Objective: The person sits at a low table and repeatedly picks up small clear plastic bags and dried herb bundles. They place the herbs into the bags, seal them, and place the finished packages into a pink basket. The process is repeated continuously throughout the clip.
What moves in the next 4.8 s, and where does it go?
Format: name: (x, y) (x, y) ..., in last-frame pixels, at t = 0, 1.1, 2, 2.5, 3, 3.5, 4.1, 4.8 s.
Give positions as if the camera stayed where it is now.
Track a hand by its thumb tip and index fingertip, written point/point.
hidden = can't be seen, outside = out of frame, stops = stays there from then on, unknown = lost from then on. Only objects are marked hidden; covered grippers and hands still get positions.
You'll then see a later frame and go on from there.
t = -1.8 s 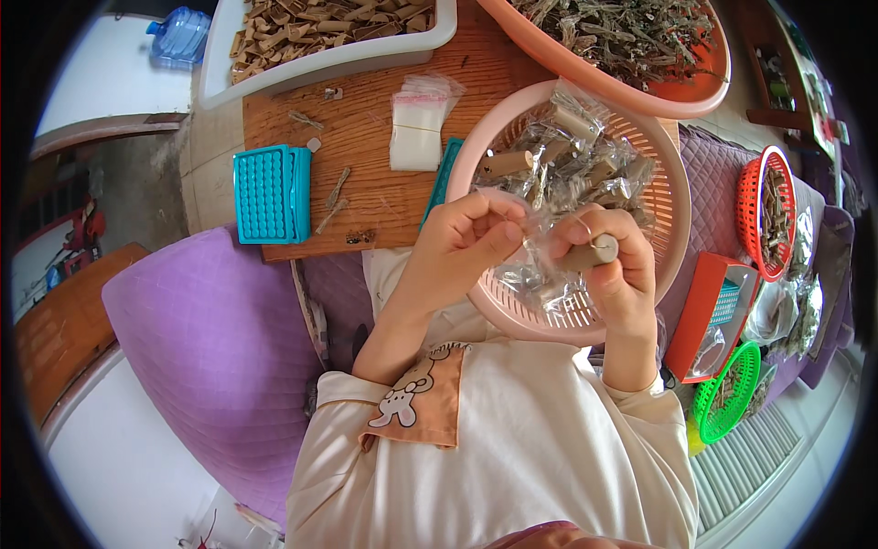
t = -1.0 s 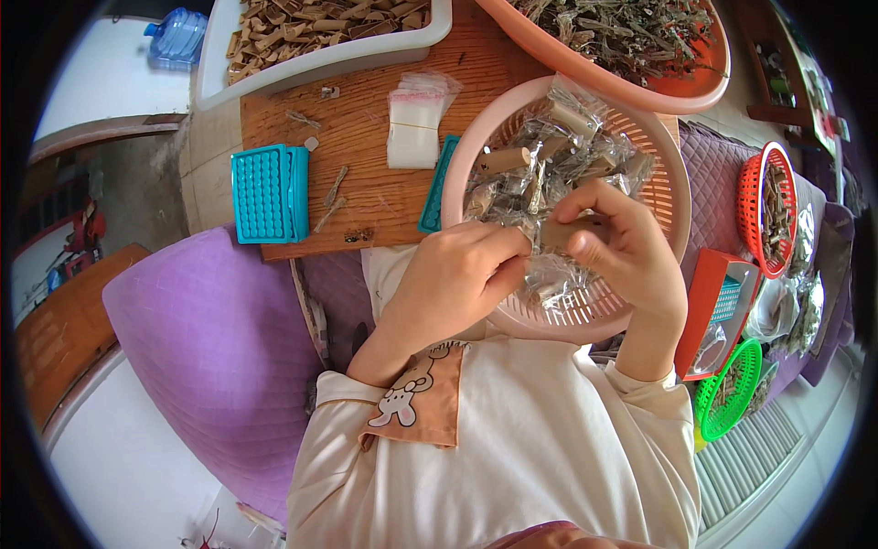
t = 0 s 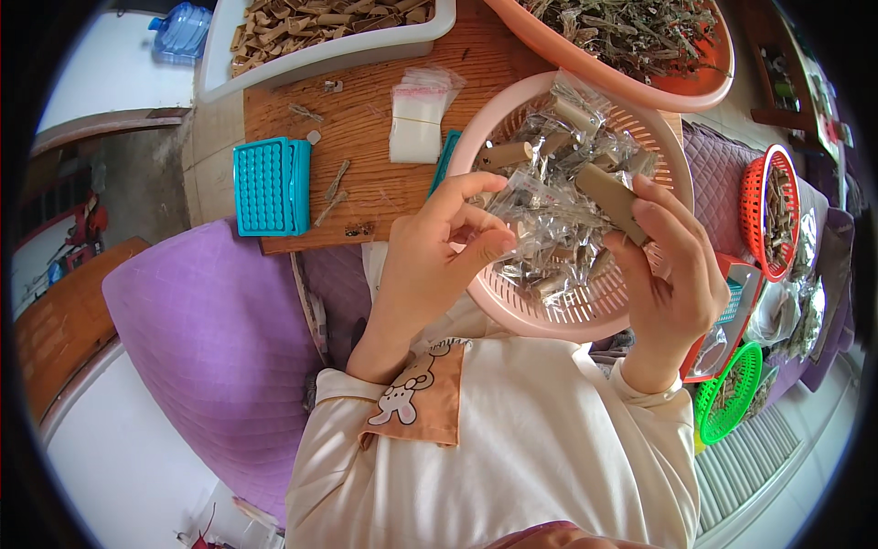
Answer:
small clear plastic bag: (528, 217) (533, 225) (528, 219) (499, 219) (516, 236) (513, 229) (508, 198) (519, 206)
brown cylindrical herb stick: (613, 200) (556, 228) (520, 221) (504, 220) (513, 240) (507, 237) (508, 211) (514, 211)
dried herb bundle: (565, 206) (532, 247) (526, 229) (523, 219) (521, 224) (523, 221) (525, 192) (533, 194)
left hand: (512, 235)/(495, 184) (531, 261)/(512, 190) (524, 232)/(508, 163) (509, 218)/(488, 157) (523, 201)/(502, 201) (539, 180)/(520, 194) (516, 162)/(514, 124) (522, 162)/(520, 131)
right hand: (616, 229)/(644, 204) (574, 245)/(575, 204) (519, 251)/(524, 222) (507, 253)/(516, 177) (523, 258)/(519, 206) (531, 253)/(531, 209) (529, 207)/(512, 186) (553, 200)/(523, 166)

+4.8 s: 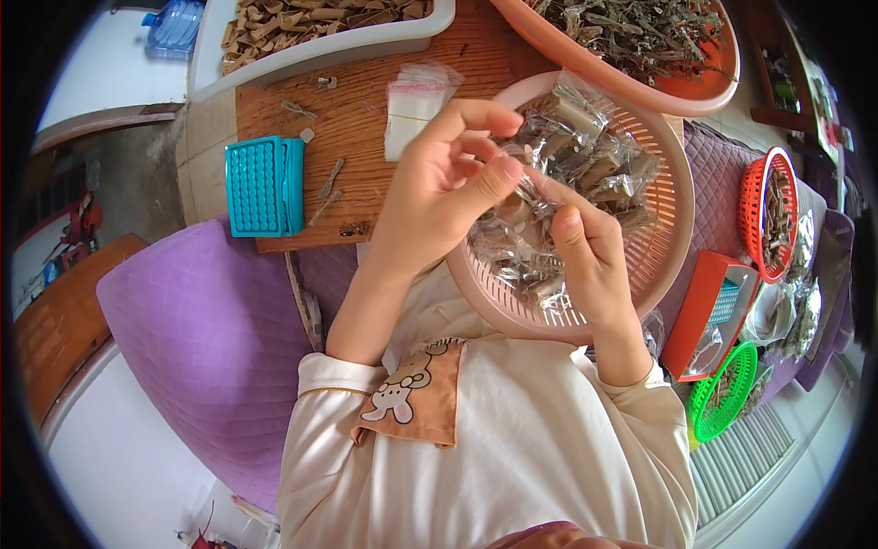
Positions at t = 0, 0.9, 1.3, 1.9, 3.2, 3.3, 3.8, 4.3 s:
small clear plastic bag: (519, 213) (514, 224) (523, 219) (521, 227) (512, 244) (505, 230) (542, 233) (559, 249)
brown cylindrical herb stick: (513, 218) (511, 245) (520, 242) (524, 244) (517, 241) (516, 241) (539, 242) (549, 259)
dried herb bundle: (532, 200) (528, 214) (534, 217) (532, 219) hidden hidden (554, 228) (570, 249)
left hand: (522, 169)/(520, 135) (542, 169)/(525, 139) (516, 225)/(489, 197) (508, 225)/(504, 196) (483, 161)/(498, 155) (430, 112)/(438, 105) (524, 191)/(511, 194) (525, 201)/(523, 180)
right hand: (554, 207)/(523, 170) (533, 215)/(513, 199) (547, 197)/(533, 199) (543, 193)/(539, 193) (525, 210)/(519, 179) (537, 212)/(530, 185) (571, 206)/(544, 185) (599, 187)/(573, 164)

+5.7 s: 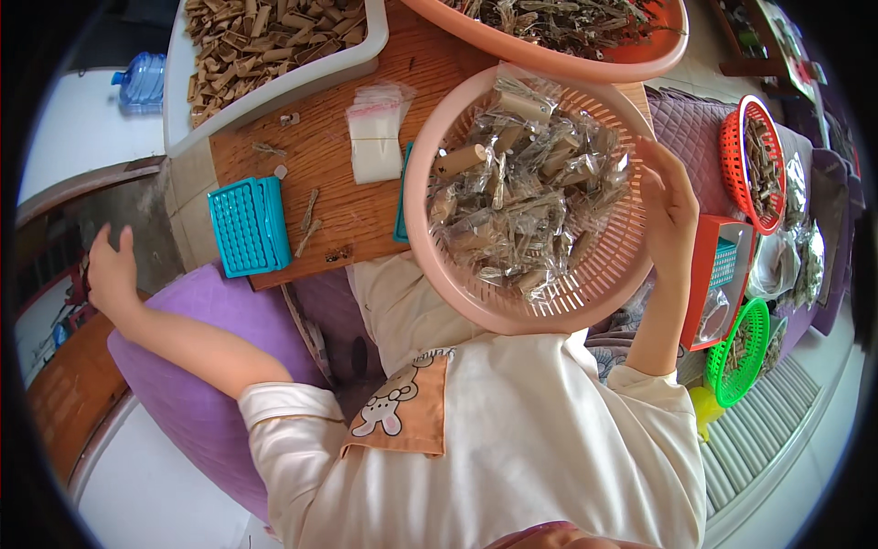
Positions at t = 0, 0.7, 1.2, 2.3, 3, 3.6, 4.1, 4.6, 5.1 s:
brown cylindrical herb stick: hidden hidden hidden hidden hidden hidden (551, 157) (528, 208) (560, 206)
dried herb bundle: hidden hidden hidden hidden hidden hidden (603, 173) (575, 224) (641, 209)
left hand: (126, 215)/(109, 214) (546, 170)/(520, 132) (526, 264)/(539, 236) (532, 220)/(573, 207) (539, 174)/(569, 149) (530, 210)/(572, 163) (549, 170)/(571, 126) (534, 236)/(539, 200) (538, 226)/(552, 181)
right hand: (643, 175)/(645, 139) (555, 214)/(555, 178) (588, 192)/(578, 173) (530, 302)/(512, 271) (537, 318)/(531, 264) (537, 324)/(528, 272) (533, 279)/(536, 234) (582, 214)/(588, 196) (660, 200)/(597, 155)

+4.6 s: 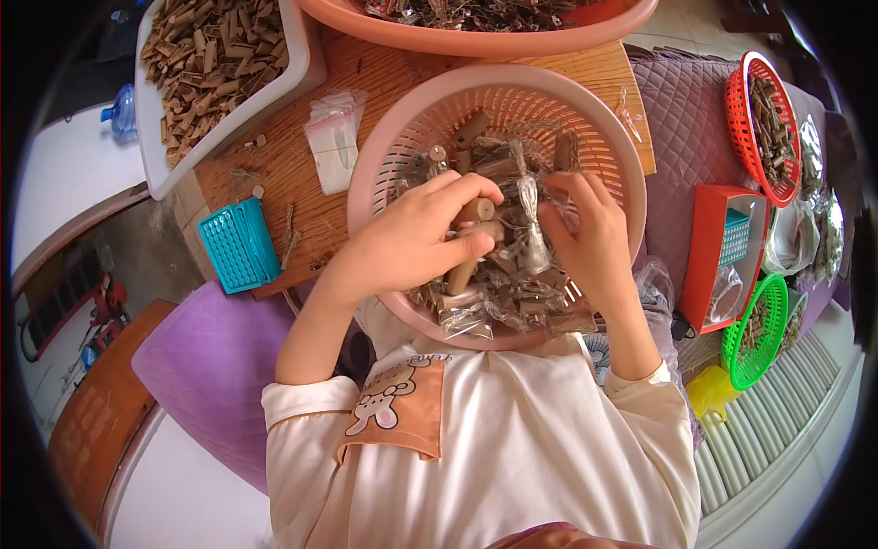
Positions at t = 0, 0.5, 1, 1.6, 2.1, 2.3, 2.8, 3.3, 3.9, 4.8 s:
small clear plastic bag: hidden hidden hidden (349, 138) (295, 123) (283, 141) (350, 241) (366, 265) (353, 233) (372, 233)
brown cylindrical herb stick: (476, 210) (492, 214) (496, 260) (463, 210) (464, 207) (458, 193) (376, 250) (362, 263) (358, 239) (377, 247)
dried herb bundle: (531, 222) (568, 221) (429, 232) (430, 208) (431, 188) (431, 181) (330, 265) (323, 272) hidden hidden
left hand: (484, 241)/(490, 199) (475, 235)/(473, 191) (475, 281)/(471, 256) (332, 135)/(319, 136) (288, 133)/(296, 132) (290, 155)/(286, 150) (360, 274)/(337, 228) (392, 287)/(371, 222) (374, 253)/(353, 191) (330, 216)/(290, 185)
right hand: (547, 206)/(553, 185) (597, 207)/(533, 149) (489, 209)/(483, 178) (473, 215)/(464, 176) (471, 198)/(461, 178) (479, 186)/(454, 162) (382, 220)/(385, 210) (357, 248)/(353, 224) (368, 249)/(339, 226) (390, 212)/(381, 180)

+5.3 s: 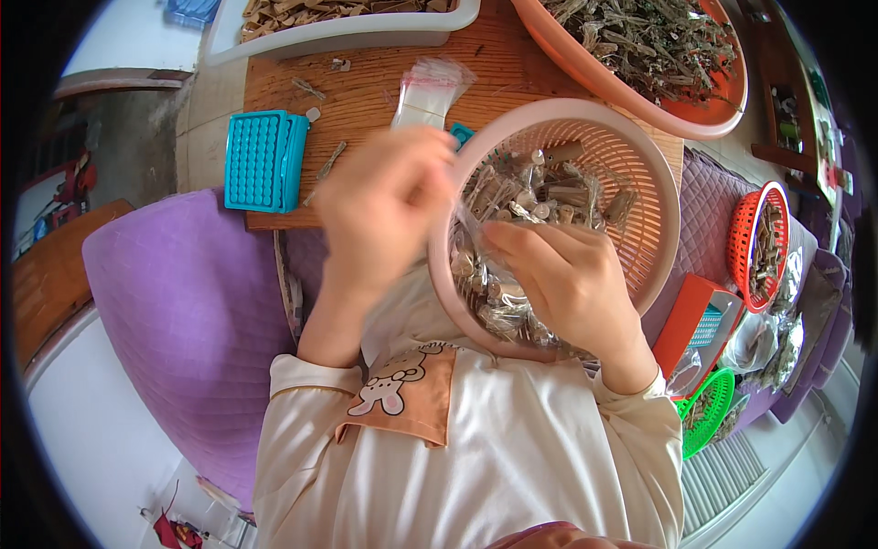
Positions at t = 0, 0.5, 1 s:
small clear plastic bag: (491, 254) (533, 289) (530, 292)
brown cylindrical herb stick: (515, 254) (529, 293) (533, 296)
left hand: (424, 159)/(429, 151) (518, 259)/(505, 247) (495, 263)/(489, 251)
right hand: (522, 255)/(511, 236) (554, 267)/(528, 244) (563, 239)/(544, 273)

